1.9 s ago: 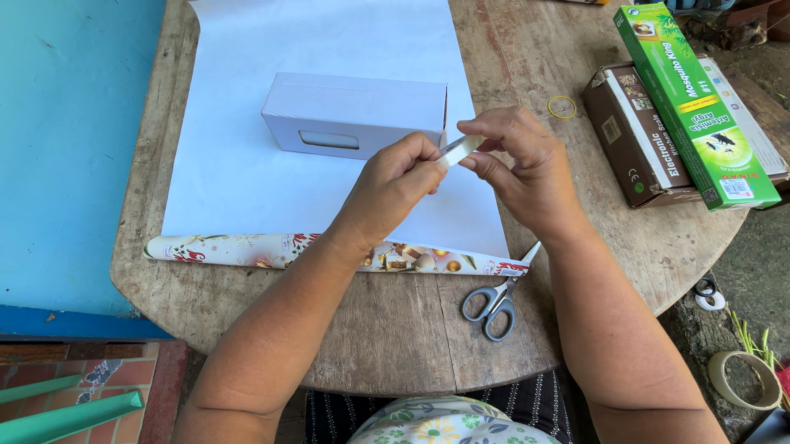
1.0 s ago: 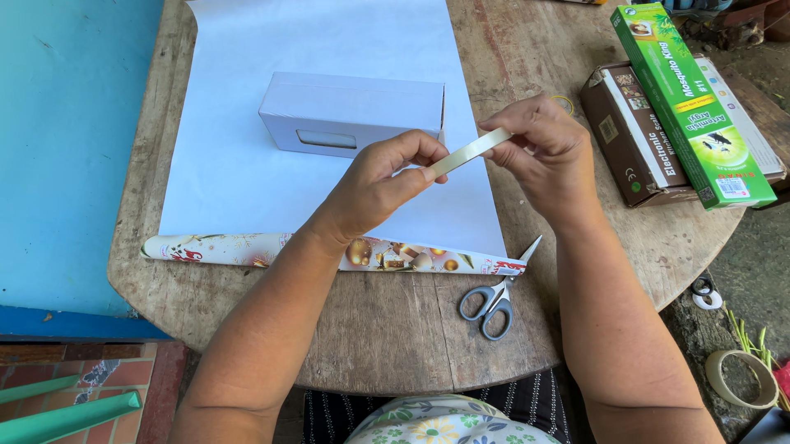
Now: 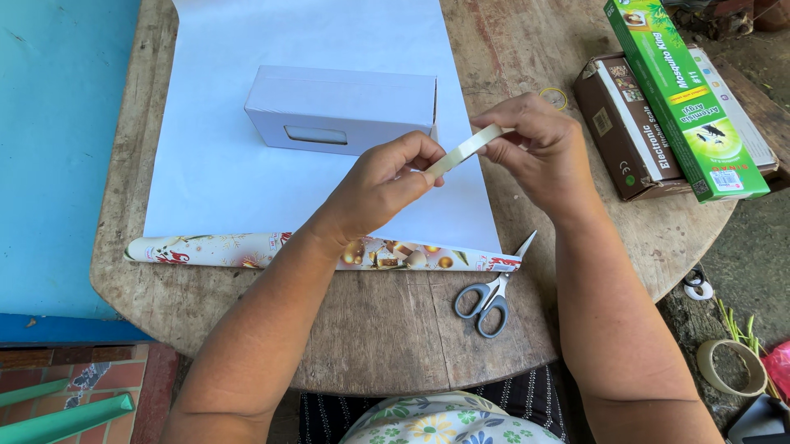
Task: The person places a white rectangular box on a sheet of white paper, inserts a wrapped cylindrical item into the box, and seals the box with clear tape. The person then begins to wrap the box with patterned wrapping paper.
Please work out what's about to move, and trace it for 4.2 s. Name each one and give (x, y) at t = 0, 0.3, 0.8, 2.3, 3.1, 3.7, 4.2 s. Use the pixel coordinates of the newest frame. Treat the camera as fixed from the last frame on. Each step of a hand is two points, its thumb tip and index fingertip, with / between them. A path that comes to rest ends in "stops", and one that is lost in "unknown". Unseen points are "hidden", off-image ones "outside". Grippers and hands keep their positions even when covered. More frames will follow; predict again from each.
clear tape roll: (464, 150) (457, 157) (462, 153) (448, 162) (448, 159) (455, 162) (456, 166)
left hand: (434, 176)/(445, 172) (440, 178)/(446, 172) (434, 176)/(445, 174) (443, 179)/(441, 167) (449, 191)/(435, 167) (440, 184)/(431, 169) (460, 191)/(449, 175)
right hand: (476, 145)/(476, 122) (462, 159)/(462, 131) (463, 155)/(470, 112) (486, 177)/(469, 165) (484, 181)/(460, 162) (510, 176)/(485, 134) (484, 181)/(470, 129)

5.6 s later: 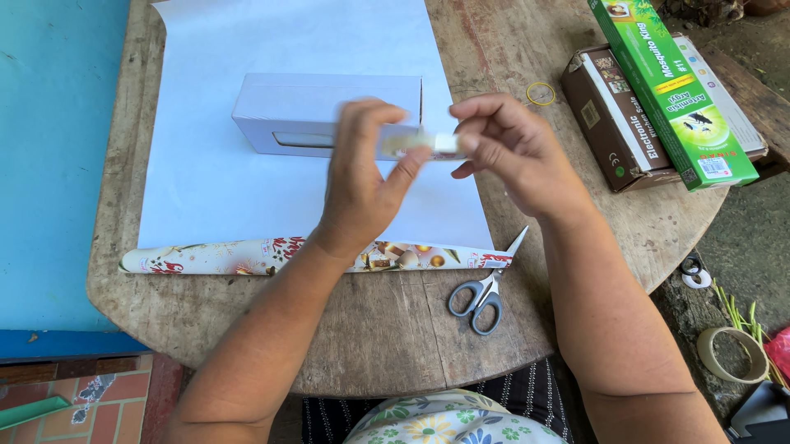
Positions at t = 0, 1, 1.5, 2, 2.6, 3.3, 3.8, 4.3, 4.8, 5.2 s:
clear tape roll: (426, 146) (425, 129) (433, 144) (434, 146) (429, 152) (424, 152) (406, 139) stops
left hand: (423, 152)/(398, 130) (422, 159)/(436, 140) (422, 163)/(435, 155) (423, 161)/(435, 154) (420, 172)/(436, 158) (416, 168)/(434, 152) (420, 168)/(415, 132) (424, 170)/(417, 135) (422, 181)/(415, 134) (422, 179)/(416, 134)
right hand: (464, 143)/(458, 111) (428, 175)/(432, 104) (424, 179)/(424, 126) (423, 177)/(424, 127) (430, 170)/(422, 130) (431, 164)/(429, 125) (428, 159)/(432, 150) (432, 157)/(439, 152) stops

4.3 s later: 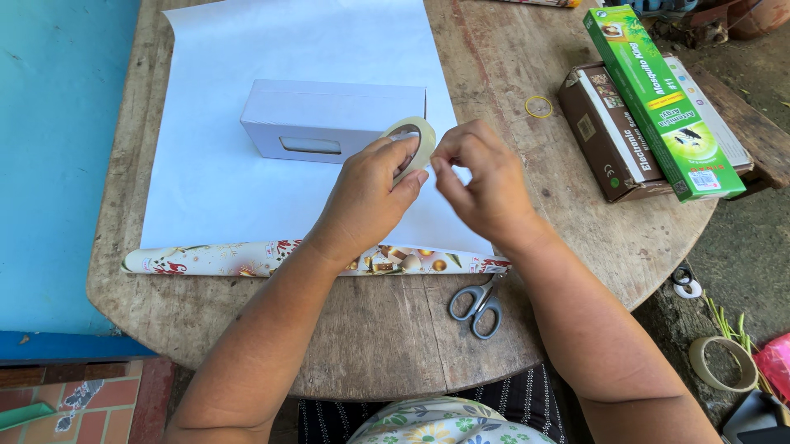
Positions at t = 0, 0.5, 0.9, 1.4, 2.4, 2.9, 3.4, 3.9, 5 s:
clear tape roll: (407, 149) (400, 150) (406, 148) (404, 152) (406, 157) (401, 152) (406, 159) (432, 167) (513, 112)
left hand: (426, 174)/(419, 140) (423, 184)/(417, 140) (423, 182)/(419, 140) (423, 187)/(420, 143) (422, 190)/(420, 147) (419, 184)/(412, 151) (423, 194)/(422, 161) (406, 172)/(426, 151) (413, 143)/(434, 124)
right hand: (434, 162)/(441, 157) (434, 163)/(440, 158) (438, 163)/(445, 157) (439, 164)/(447, 160) (439, 167)/(447, 161) (427, 165)/(434, 157) (439, 167)/(451, 161) (481, 141)/(480, 131) (518, 101)/(525, 103)

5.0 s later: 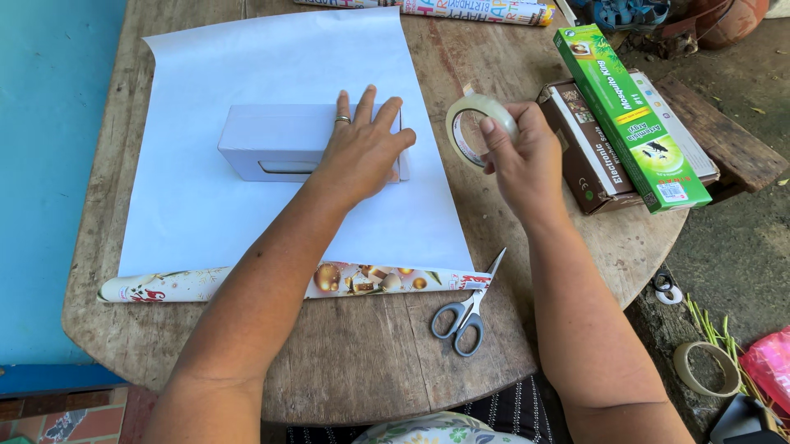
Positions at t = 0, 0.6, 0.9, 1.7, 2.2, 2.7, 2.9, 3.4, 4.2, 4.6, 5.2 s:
clear tape roll: (481, 131) (497, 109) (515, 111) (492, 77) (490, 53) (481, 43) (478, 41) (478, 44) (494, 26) (492, 32) (491, 41)
white rectangular box: (311, 143) (394, 87) (400, 92) (396, 107) (397, 102) stops
left hand: (389, 161)/(408, 142) (411, 35)/outside (428, 58)/outside (397, 7)/(439, 11) outside/(443, 12) outside/(435, 17) outside/(435, 23) outside/(432, 10) (432, 18)/outside (430, 17)/outside (429, 9)/(428, 10)
right hand: (485, 120)/(493, 121) (506, 105)/(518, 107) (536, 95)/(546, 98) (495, 30)/(506, 42) outside/(495, 0) outside outside outside outside outside outside

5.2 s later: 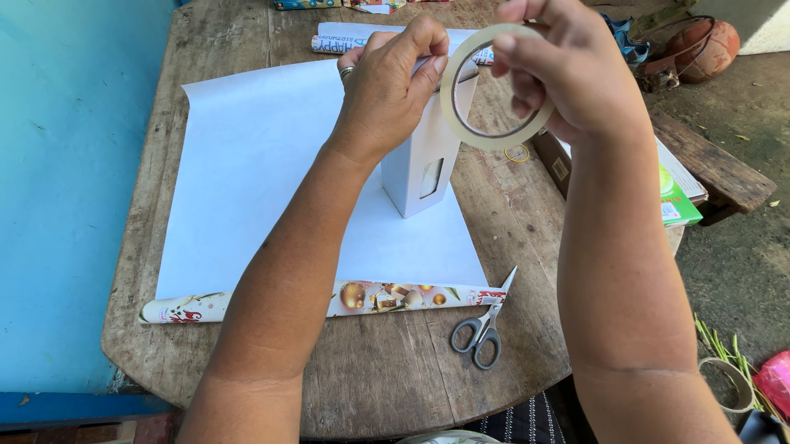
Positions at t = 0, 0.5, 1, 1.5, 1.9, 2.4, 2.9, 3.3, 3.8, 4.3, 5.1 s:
clear tape roll: (497, 86) (513, 71) (500, 102) (494, 116) (487, 118) (489, 116) (486, 119) (482, 122) (475, 137) (497, 129) (463, 157)
left hand: (443, 60)/(442, 61) (437, 40)/(425, 37) (435, 30)/(428, 33) (435, 32)/(432, 37) (434, 35)/(431, 43) (433, 30)/(418, 36) (442, 47)/(420, 47) (435, 56)/(430, 60) (444, 57)/(430, 55) unknown
right hand: (503, 42)/(508, 17) (543, 48)/outside (508, 94)/(516, 66) (499, 117)/(508, 91) (491, 120)/(502, 93) (501, 118)/(508, 91) (495, 121)/(504, 95) (494, 127)/(503, 99) (486, 144)/(494, 116) (510, 120)/(514, 93) (482, 147)/(475, 129)

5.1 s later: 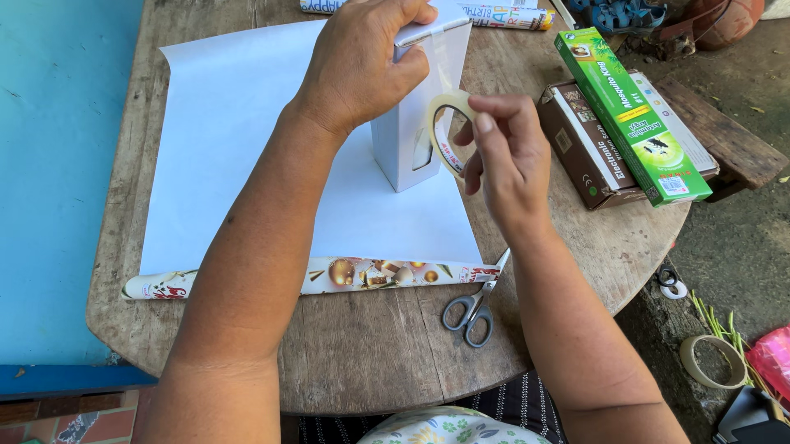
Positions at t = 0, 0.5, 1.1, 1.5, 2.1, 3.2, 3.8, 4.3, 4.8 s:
clear tape roll: (459, 133) (455, 131) (451, 133) (460, 137) (452, 144) (391, 187) (390, 211) stops
white rectangular box: (413, 105) (413, 103) (414, 106) (418, 106) (415, 108) (439, 140) (442, 163) stops
gray-handled scissors: (478, 301) (478, 301) (478, 301) (478, 301) (478, 301) (478, 301) (478, 301) (487, 285) (526, 270)
left hand: (414, 49)/(424, 13) (418, 50)/(422, 14) (441, 38)/(425, 17) (436, 54)/(422, 15) (433, 56)/(421, 18) (367, 139)/(351, 123) (404, 188)/(400, 148) (468, 242)/(472, 230) (498, 254)/(495, 226)
right hand: (481, 122)/(474, 102) (470, 111)/(441, 47) (445, 116)/(440, 57) (453, 126)/(465, 75) (501, 114)/(478, 90) (473, 147)/(461, 114) (521, 263)/(504, 244) (529, 257)/(527, 251) (531, 201)/(527, 183)

